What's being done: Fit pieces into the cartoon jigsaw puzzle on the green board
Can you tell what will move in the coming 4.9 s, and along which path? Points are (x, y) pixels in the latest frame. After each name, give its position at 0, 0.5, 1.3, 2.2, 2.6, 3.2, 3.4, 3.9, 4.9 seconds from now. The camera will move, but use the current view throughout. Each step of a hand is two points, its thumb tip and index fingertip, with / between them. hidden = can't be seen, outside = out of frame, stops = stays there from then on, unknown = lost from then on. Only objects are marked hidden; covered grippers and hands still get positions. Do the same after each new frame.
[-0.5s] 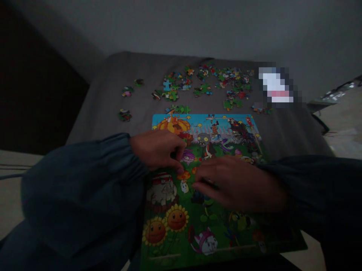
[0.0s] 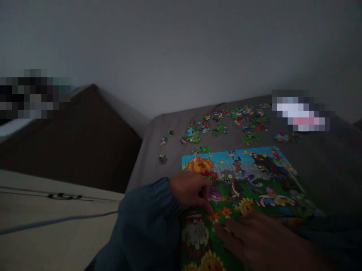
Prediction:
blue and orange puzzle piece: hidden hidden (258, 186) (246, 193) (246, 190) (289, 212) (285, 220) (285, 243) (288, 237)
left hand: (216, 215)/(204, 199) (215, 215)/(201, 198) (221, 209)/(212, 195) (237, 189)/(237, 194) (237, 185)/(234, 191) (237, 202)/(250, 199) (230, 202)/(251, 197) (232, 203)/(255, 193) (234, 203)/(257, 193)
right hand: (233, 237)/(224, 236) (227, 237)/(223, 233) (251, 190)/(248, 191) (248, 201)/(227, 173) (252, 197)/(238, 184) (296, 213)/(288, 210) (295, 227)/(287, 222) (294, 247)/(285, 236) (294, 241)/(277, 234)

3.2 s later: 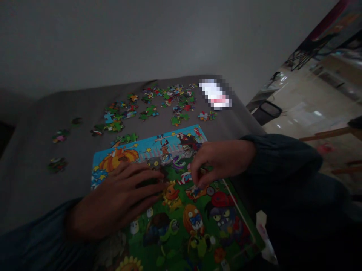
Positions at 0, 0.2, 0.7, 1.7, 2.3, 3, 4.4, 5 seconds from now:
blue and orange puzzle piece: (196, 191) (193, 199) (192, 221) (195, 214) (193, 210) hidden hidden hidden
left hand: (156, 198)/(169, 188) (152, 199)/(171, 186) (153, 199)/(172, 181) (155, 199)/(174, 181) unknown
right hand: (200, 189)/(197, 188) (200, 202)/(197, 198) (200, 218)/(195, 211) (199, 215)/(189, 214) (190, 223)/(188, 224) (190, 235)/(192, 229) (189, 232)/(190, 214) (174, 141)/(163, 153)

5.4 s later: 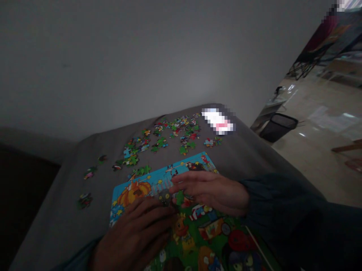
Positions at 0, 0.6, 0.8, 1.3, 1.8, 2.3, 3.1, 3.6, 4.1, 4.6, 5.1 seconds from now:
sunflower puzzle piece: (180, 227) (180, 227) (180, 227) (180, 227) (180, 227) (180, 227) outside outside outside outside outside
left hand: (166, 233)/(182, 218) (165, 231)/(180, 220) (152, 227)/(177, 211) (157, 233)/(184, 213) (139, 204)/(156, 189) (134, 196)/(147, 186) (138, 200)/(151, 192) (139, 202)/(152, 192) (140, 205)/(152, 195) outside outside
right hand: (183, 192)/(174, 182) (192, 193)/(186, 189) (191, 190)/(184, 186) (191, 197)/(183, 196) (193, 202)/(184, 200) (199, 220)/(195, 207) (187, 264)/(181, 251) outside outside outside outside

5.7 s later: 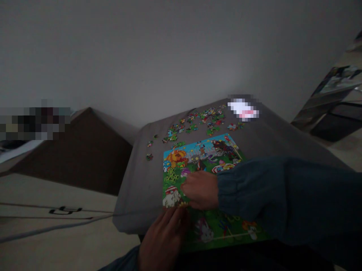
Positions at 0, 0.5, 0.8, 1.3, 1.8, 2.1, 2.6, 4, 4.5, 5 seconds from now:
sunflower puzzle piece: (183, 206) (183, 208) (183, 208) (179, 209) (175, 209) (176, 213) (175, 218) (175, 218) (178, 218) (181, 222)
left hand: (181, 223)/(191, 215) (185, 226)/(192, 223) (188, 227)/(191, 226) (182, 222)/(190, 223) (172, 229)/(186, 225) (165, 231)/(173, 220) (164, 247)/(174, 230) (173, 218)/(176, 204) (175, 220)/(174, 210) (182, 219)/(185, 206)
right hand: (192, 201)/(188, 198) (191, 203)/(189, 200) (190, 203)/(188, 201) (189, 204)/(186, 199) (184, 208)/(182, 204) (185, 206)/(183, 203) (186, 212)/(185, 204) (187, 214)/(185, 205) (189, 215)/(186, 205) (191, 215)/(188, 205)

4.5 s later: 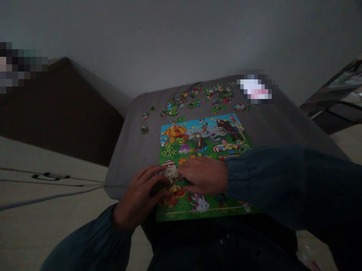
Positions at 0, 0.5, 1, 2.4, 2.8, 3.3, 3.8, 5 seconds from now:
left hand: (170, 192)/(169, 183) (178, 192)/(181, 180) (173, 193)/(177, 183) (168, 202)/(170, 193) (166, 201)/(165, 191) (166, 199)/(165, 188) (169, 196)/(167, 185) (164, 200)/(162, 190)
right hand: (185, 188)/(182, 179) (187, 188)/(185, 179) (188, 191)/(185, 180) (193, 192)/(186, 188) (192, 192)/(187, 188) (191, 191)/(188, 187) (190, 190)/(191, 187) (184, 186)/(175, 176)

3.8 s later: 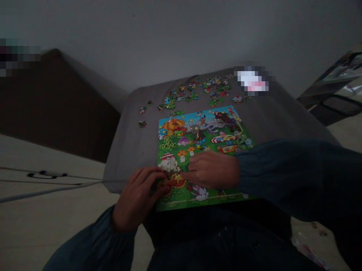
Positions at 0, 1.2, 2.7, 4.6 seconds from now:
left hand: (168, 187)/(166, 177) (164, 191)/(161, 181) (171, 188)/(175, 180) unknown
right hand: (189, 180)/(190, 178) (183, 176)/(174, 167) (183, 182)/(181, 175) (222, 138)/(216, 136)

